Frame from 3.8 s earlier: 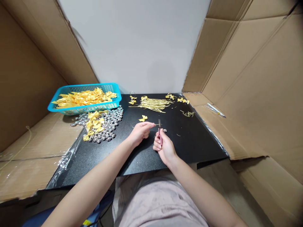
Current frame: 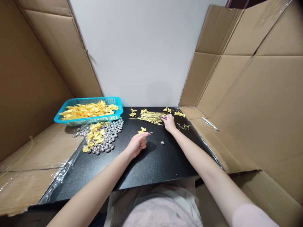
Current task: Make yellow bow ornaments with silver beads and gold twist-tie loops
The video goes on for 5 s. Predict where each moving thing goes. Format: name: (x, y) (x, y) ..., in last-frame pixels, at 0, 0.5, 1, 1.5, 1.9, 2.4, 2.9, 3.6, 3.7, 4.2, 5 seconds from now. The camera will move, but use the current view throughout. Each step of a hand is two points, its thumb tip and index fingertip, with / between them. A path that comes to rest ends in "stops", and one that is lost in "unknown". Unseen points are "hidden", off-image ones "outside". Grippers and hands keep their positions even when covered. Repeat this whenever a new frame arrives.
gold thread: hidden hidden (156, 140) (158, 143) (159, 144) (145, 150) (148, 153) (154, 158) (155, 158) (156, 132) (161, 148)
sewing needle: hidden (133, 139) (133, 139) (133, 139) (133, 139) (133, 139) hidden hidden hidden (143, 118) hidden
right hand: (162, 118)/(163, 115) (155, 126)/(155, 123) (158, 143)/(157, 139) (160, 143)/(161, 147) (168, 138)/(167, 142) (138, 139)/(140, 137) unknown

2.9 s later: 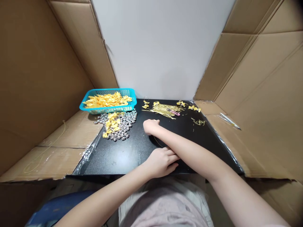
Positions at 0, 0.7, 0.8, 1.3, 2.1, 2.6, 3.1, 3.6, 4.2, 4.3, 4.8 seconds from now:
gold thread: (160, 145) (166, 150) (168, 150) (170, 124) (175, 141) (170, 140) (171, 140) (206, 117) (185, 138) (183, 137) (180, 137)
sewing needle: hidden hidden hidden (159, 109) hidden hidden (179, 120) (182, 118) (185, 115) (182, 115) (180, 119)
left hand: (176, 164)/(181, 162) (166, 125)/(164, 125) (167, 123)/(165, 123) (153, 96)/(151, 100) (178, 120)/(176, 121) (177, 123)/(174, 125) (176, 125)/(170, 127) (160, 137)/(157, 134) (157, 122)/(156, 119) (157, 121)/(155, 119) (155, 120)/(153, 119)

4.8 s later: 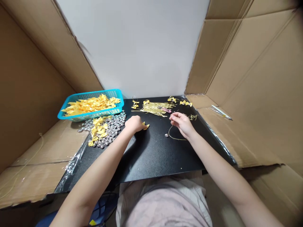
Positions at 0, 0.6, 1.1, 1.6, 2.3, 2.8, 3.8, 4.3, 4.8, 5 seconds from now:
yellow satin bow: (145, 126) (152, 113) (153, 108) (154, 110) (156, 115) (156, 116) (156, 118) stops
gold thread: (171, 136) (173, 135) (165, 135) (164, 131) (163, 127) stops
sewing needle: (169, 117) (161, 114) hidden hidden hidden hidden hidden hidden hidden hidden
left hand: (146, 120)/(143, 119) (157, 117)/(150, 115) (158, 119)/(151, 122) (156, 120)/(151, 122) (157, 122)/(153, 123) (157, 123)/(153, 123) (156, 125)/(155, 125) (154, 125)/(156, 123) unknown
right hand: (170, 115)/(172, 116) (163, 114)/(166, 115) (157, 119)/(160, 116) (159, 122)/(165, 120) (158, 123)/(165, 121) (159, 123)/(166, 121) (159, 123)/(165, 121) (158, 124)/(161, 124) stops

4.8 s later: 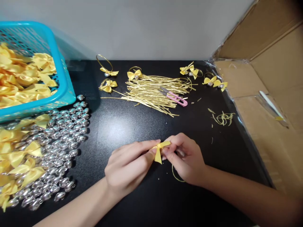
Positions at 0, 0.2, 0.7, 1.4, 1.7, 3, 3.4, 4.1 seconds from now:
yellow satin bow: (160, 148) (160, 149) (167, 148) (177, 97) (167, 117) (167, 131) stops
silver bead: (177, 166) (177, 166) (177, 166) (177, 166) (177, 166) (177, 166) (183, 159) (186, 155)
gold thread: (176, 178) (177, 179) (201, 202) hidden hidden (207, 149) (193, 141) (189, 139)
right hand: (164, 151)/(171, 156) (162, 152)/(169, 157) (172, 134)/(166, 137) unknown

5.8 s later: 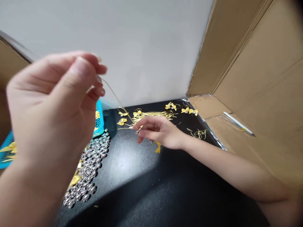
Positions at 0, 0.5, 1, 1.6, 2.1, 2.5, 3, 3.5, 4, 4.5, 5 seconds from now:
yellow satin bow: (158, 147) (124, 141) (157, 127) (129, 143) (167, 137) (168, 116) (168, 132) (160, 136) (158, 133) (161, 140) (163, 142)
silver bead: (138, 131) (115, 143) hidden hidden hidden hidden hidden hidden hidden (163, 136) hidden
gold thread: (124, 109) (94, 75) (136, 90) (132, 98) (165, 90) (169, 83) (175, 89) (181, 103) (187, 100) (166, 108) (165, 106)
sewing needle: hidden outside outside (126, 9) outside outside (188, 10) (201, 44) (215, 50) (175, 44) (162, 30)
right hand: (137, 135)/(135, 131) (142, 123)/(138, 112) (101, 29)/(104, 42) (120, 8)/(114, 30) outside/(145, 13) outside/(158, 3) (182, 7)/(178, 20) (198, 43)/(199, 48) (210, 53)/(213, 54) (170, 45)/(169, 54) (160, 36)/(158, 40)

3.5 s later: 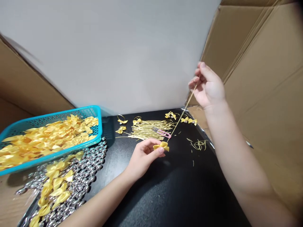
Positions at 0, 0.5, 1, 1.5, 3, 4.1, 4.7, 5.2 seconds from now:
yellow satin bow: (161, 147) (159, 143) (162, 150) (164, 153) (167, 158) (164, 145) (158, 140) (158, 143)
silver bead: hidden hidden (165, 147) hidden (168, 154) hidden hidden hidden
gold thread: (183, 113) (188, 112) (171, 120) (171, 118) (170, 124) (163, 119) (140, 118) (147, 118)
sewing needle: (202, 63) (215, 69) (183, 65) (173, 54) hidden (168, 59) (121, 68) (134, 70)
left hand: (166, 149)/(162, 146) (158, 142)/(158, 146) (161, 146)/(161, 152) (162, 153)/(164, 156) (169, 161)/(166, 151) (165, 145)/(163, 147) (160, 141)/(159, 143) (160, 142)/(157, 144)
right hand: (199, 62)/(201, 66) (210, 71)/(213, 72) (179, 66)/(177, 72) (170, 57)/(170, 62) (189, 31)/(177, 70) (157, 72)/(161, 78) (114, 68)/(122, 76) (126, 67)/(135, 76)

